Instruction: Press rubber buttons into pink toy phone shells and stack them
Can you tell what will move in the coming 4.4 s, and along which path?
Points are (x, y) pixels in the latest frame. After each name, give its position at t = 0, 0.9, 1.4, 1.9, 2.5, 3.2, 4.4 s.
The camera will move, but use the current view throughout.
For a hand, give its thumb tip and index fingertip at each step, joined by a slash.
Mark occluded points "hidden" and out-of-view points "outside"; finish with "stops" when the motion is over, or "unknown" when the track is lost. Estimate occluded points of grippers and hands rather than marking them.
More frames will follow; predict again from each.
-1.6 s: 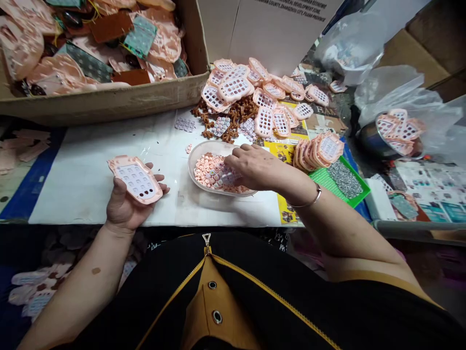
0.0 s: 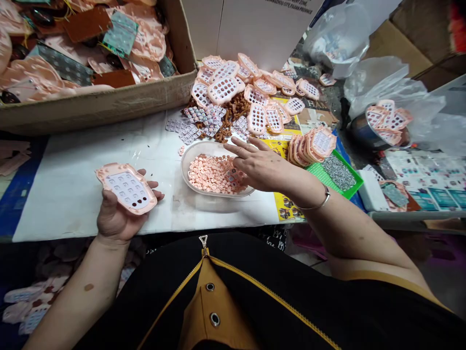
pink toy phone shell: (127, 188) (126, 190) (83, 280) (42, 332) (57, 338) (65, 332) (120, 253)
clear oval plastic tub: (218, 171) (217, 171) (73, 180) outside (21, 239) (53, 237) (241, 163)
bunch of small pink buttons: (216, 174) (215, 173) (95, 171) (9, 205) (44, 207) (68, 208) (233, 159)
left hand: (103, 191)/(136, 170) (108, 193)/(143, 174) (46, 302)/(104, 249) outside/(63, 291) outside/(71, 297) outside/(79, 294) (103, 261)/(131, 226)
right hand: (239, 175)/(233, 172) (245, 160)/(242, 166) (107, 132)/(118, 144) outside (24, 173)/(53, 174) (64, 174)/(86, 171) (267, 146)/(263, 154)

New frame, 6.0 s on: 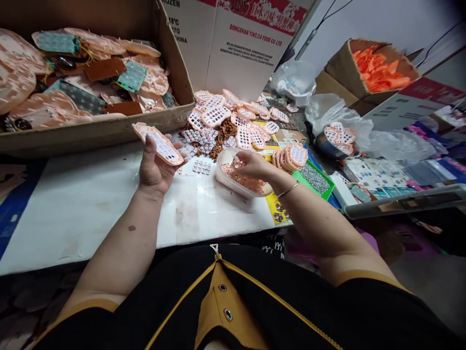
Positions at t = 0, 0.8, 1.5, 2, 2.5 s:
pink toy phone shell: (159, 145) (142, 140) (149, 142) (160, 145) (167, 143)
bunch of small pink buttons: (242, 175) (184, 171) (196, 170) stops
left hand: (146, 134)/(169, 138) (127, 130)/(152, 130) (134, 133)/(158, 136) (139, 132)/(169, 139) (152, 134)/(173, 141)
right hand: (238, 172)/(236, 167) (187, 178)/(182, 172) (228, 164)/(230, 167) (241, 179)/(235, 168) (234, 173)/(229, 173)

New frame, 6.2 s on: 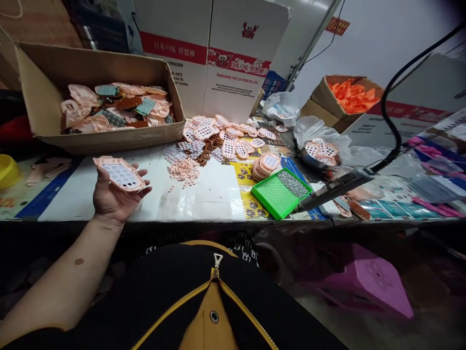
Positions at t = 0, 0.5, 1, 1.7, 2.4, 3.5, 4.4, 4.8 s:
pink toy phone shell: (120, 173) (136, 164) (160, 147) (170, 151) (180, 158) (181, 162) (228, 166) (228, 166)
left hand: (94, 163)/(136, 167) (120, 152)/(148, 159) (152, 135)/(167, 139) (163, 140)/(175, 142) (176, 144)/(187, 147) (171, 148)/(191, 151) (172, 141)/(181, 149) (175, 144)/(182, 151)

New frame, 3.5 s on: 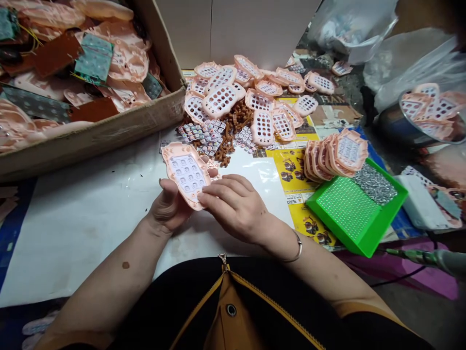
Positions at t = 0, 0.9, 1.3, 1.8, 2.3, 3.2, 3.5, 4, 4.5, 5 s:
pink toy phone shell: (187, 174) (280, 176) stops
pink toy phone shell: (263, 127) (259, 116) (269, 112) (264, 120) (263, 111) (174, 170) (174, 170) (184, 173) stops
left hand: (162, 183)/(203, 155) (161, 158)/(183, 156) (169, 162)/(187, 160) (174, 164)/(188, 161) (173, 161)/(189, 160) (130, 146)/(187, 147) (132, 147)/(185, 146) (156, 162)/(199, 155) (158, 176)/(201, 162) (146, 158)/(199, 151)
right hand: (204, 209)/(199, 200) (246, 126)/(255, 119) (257, 123)/(273, 110) (259, 135)/(272, 118) (285, 110)/(277, 101) (215, 200)/(220, 204) (220, 199)/(221, 203) (195, 203)/(192, 198) (190, 225)/(189, 198) (186, 230)/(187, 197)

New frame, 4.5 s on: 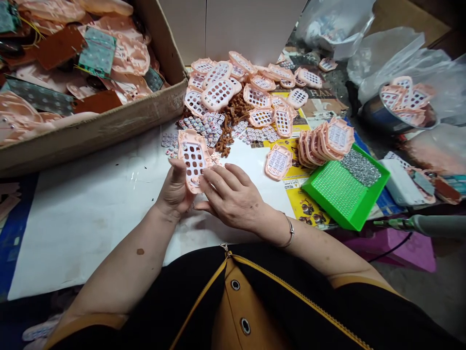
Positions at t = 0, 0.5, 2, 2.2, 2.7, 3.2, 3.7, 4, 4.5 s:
pink toy phone shell: (194, 160) (190, 159) (198, 164) (203, 163) (197, 163) (202, 165) (193, 161) (196, 162) (204, 163)
lilac rubber keypad: hidden hidden (214, 152) (202, 156) (195, 157) (213, 147) hidden hidden hidden
lilac rubber keypad: hidden hidden hidden hidden hidden hidden (242, 143) (214, 149) (201, 156)
left hand: (172, 156)/(206, 149) (160, 141)/(204, 139) (182, 161)/(201, 141) (195, 165)/(208, 144) (175, 156)/(201, 139) (175, 155)/(202, 139) (157, 145)/(197, 137) (170, 148)/(196, 137) (194, 166)/(201, 140)
right hand: (198, 208)/(196, 184) (196, 212)/(194, 183) (214, 155)/(215, 163) (202, 165)/(203, 164) (205, 183)/(198, 168) (223, 168)/(207, 149) (245, 155)/(239, 155) (229, 159)/(222, 149) (206, 178)/(199, 165)

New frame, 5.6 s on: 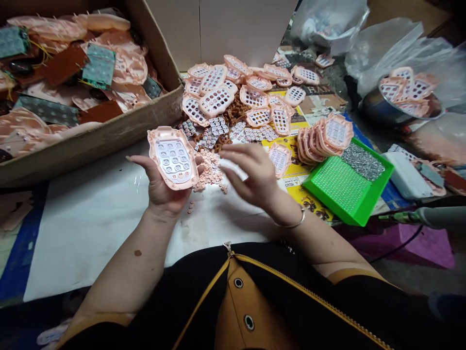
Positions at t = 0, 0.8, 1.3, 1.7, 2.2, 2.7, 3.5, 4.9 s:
pink toy phone shell: (173, 157) (284, 154) (280, 158) stops
pink toy phone shell: (280, 119) (280, 119) (281, 104) (274, 91) (187, 183) (195, 173) (167, 160) (191, 164)
lilac rubber keypad: (173, 158) (284, 153) (280, 158) stops
left hand: (123, 139)/(173, 123) (141, 141)/(190, 144) (147, 142)/(188, 145) (155, 142)/(182, 144) (154, 145)/(206, 151) (150, 144)/(204, 146) (136, 140)/(179, 140) (175, 163)/(201, 147)
right hand: (220, 168)/(214, 155) (277, 168)/(274, 165) (275, 121)/(274, 124) (278, 107)/(277, 110) (213, 180)/(203, 179) (219, 166)/(208, 165) (230, 189)/(220, 191) (205, 205)/(202, 186)

